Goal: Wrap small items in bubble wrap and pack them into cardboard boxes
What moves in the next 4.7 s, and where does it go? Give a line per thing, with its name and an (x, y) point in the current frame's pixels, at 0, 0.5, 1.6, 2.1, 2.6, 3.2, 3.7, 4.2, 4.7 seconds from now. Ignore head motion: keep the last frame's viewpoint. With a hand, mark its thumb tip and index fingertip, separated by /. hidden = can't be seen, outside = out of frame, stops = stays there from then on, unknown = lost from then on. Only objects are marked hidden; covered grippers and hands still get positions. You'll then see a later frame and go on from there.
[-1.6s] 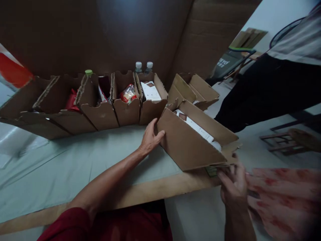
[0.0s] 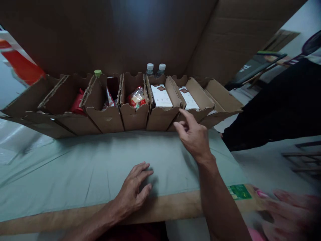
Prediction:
cardboard box with white carton: (163, 102) (175, 134) (125, 134) (122, 131) stops
bubble wrap sheet: (18, 137) (18, 137) (18, 137) (18, 137) (3, 141) (99, 183) (108, 180) (115, 198) (117, 191)
left hand: (150, 186)/(155, 174) (129, 187)/(136, 177) (106, 155)/(88, 139) (50, 162)/(45, 151) (5, 153)/(6, 158) (82, 211)/(95, 194) (91, 199)/(92, 179) (83, 188)/(85, 185) (105, 200)/(107, 179)
right hand: (176, 122)/(177, 112) (195, 166)/(189, 162) (141, 147)/(146, 137) (143, 179)/(144, 168) (137, 182)/(137, 176) (111, 192)/(109, 180) (131, 175)/(124, 161) (130, 175)/(130, 175) (112, 195)/(107, 180)

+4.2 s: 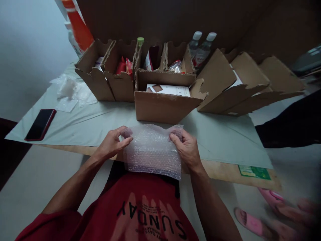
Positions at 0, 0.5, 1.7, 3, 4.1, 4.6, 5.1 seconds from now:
bubble wrap sheet: (152, 150) (149, 148) (151, 142) (128, 132) stops
left hand: (131, 136)/(131, 135) (141, 151)/(144, 137) (131, 138)/(131, 128) (126, 164)/(131, 149) (119, 141)/(119, 133) (121, 146)/(120, 133) (118, 134)/(118, 127)
right hand: (170, 133)/(168, 135) (147, 149)/(144, 138) (169, 139)/(171, 134) (137, 144)/(135, 135) (133, 138)/(133, 130) (130, 141)/(125, 140) (127, 131)/(128, 122)

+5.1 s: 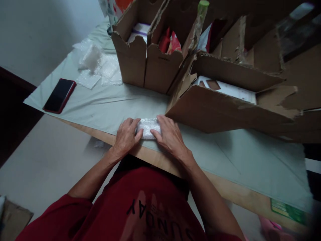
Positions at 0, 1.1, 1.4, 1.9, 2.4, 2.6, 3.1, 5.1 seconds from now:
cardboard box with white carton: (226, 97) (226, 97) (226, 97) (222, 104) (229, 100) (229, 101) (232, 100) outside
bubble wrap sheet: (148, 129) (178, 159) (195, 159) (216, 71) (201, 85) (196, 90) (193, 86) (272, 105)
left hand: (140, 128)/(141, 120) (168, 165)/(172, 158) (176, 160)/(180, 154) (198, 99)/(213, 84) (191, 95)/(207, 88) (190, 95)/(207, 88) (191, 93)/(208, 87) (283, 166)/(290, 101)
right hand: (152, 129)/(154, 118) (185, 164)/(182, 151) (221, 170)/(215, 163) (232, 72)/(213, 80) (200, 85)/(191, 93) (204, 88)/(190, 90) (201, 80)/(194, 85) outside

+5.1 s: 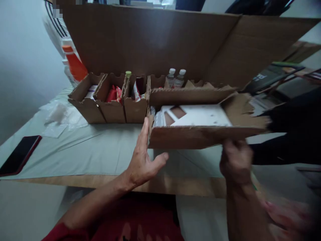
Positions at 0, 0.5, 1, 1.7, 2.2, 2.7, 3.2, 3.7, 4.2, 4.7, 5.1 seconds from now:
cardboard box with white carton: (196, 122) (183, 129) (188, 122) (183, 114) (180, 98) stops
cardboard box with clear snack bag: (158, 82) (158, 82) (158, 82) (158, 82) (158, 82) (159, 98) (188, 146) (164, 125) (163, 120) stops
left hand: (169, 149)/(154, 118) (181, 184)/(174, 151) (199, 178)/(194, 146) (194, 160)/(190, 137) (179, 156)/(181, 143) (141, 159)/(145, 154) (139, 156)/(140, 144) (142, 141)/(137, 128) (130, 156)/(132, 146) (124, 164)/(127, 158) (134, 165)/(135, 160)
right hand: (221, 136)/(214, 125) (203, 127)/(202, 119) (215, 125)/(201, 117) (211, 124)/(194, 123) (205, 129)/(201, 128) (164, 107)/(159, 107) (229, 176)/(243, 164) (181, 141)/(182, 137) (173, 155)/(172, 151) (80, 130)/(76, 130) (74, 118)/(74, 121)

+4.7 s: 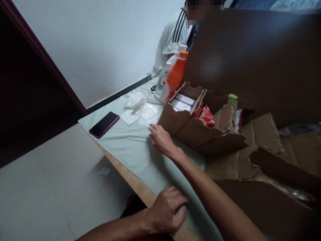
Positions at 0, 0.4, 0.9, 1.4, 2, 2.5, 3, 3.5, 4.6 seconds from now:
long bubble wrap strip: (149, 112) (149, 112) (149, 112) (147, 113) (147, 123) (160, 221) outside outside outside
small bubble wrap piece: (144, 120) (142, 119) (130, 126) stops
left hand: (184, 210)/(191, 207) (189, 217)/(192, 210) (186, 213)/(189, 213) (186, 212)/(191, 208) (170, 196)/(167, 169) (159, 218)/(161, 202) (184, 229)/(174, 204) (215, 198)/(208, 170) (185, 204)/(189, 200)
right hand: (152, 135)/(147, 132) (148, 119)/(145, 120) (128, 138)/(123, 130) (144, 116)/(144, 117) (161, 126)/(159, 132) outside/(179, 216) outside outside outside

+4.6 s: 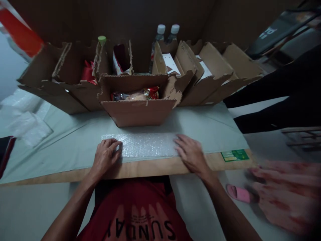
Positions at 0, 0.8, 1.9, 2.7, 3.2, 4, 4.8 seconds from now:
long bubble wrap strip: (148, 145) (108, 156) (98, 138) (103, 150) (107, 143) (130, 151) (156, 109)
left hand: (117, 149)/(121, 144) (85, 124)/(87, 116) (96, 150)/(91, 137) (96, 167)/(99, 155) (93, 163)/(93, 153) (113, 158)/(110, 144) (114, 112)/(120, 108)
right hand: (173, 146)/(169, 140) (135, 174)/(129, 161) (117, 153)/(109, 153) (114, 159)/(108, 157) (114, 151)/(110, 146) (141, 150)/(142, 142) (157, 102)/(155, 108)

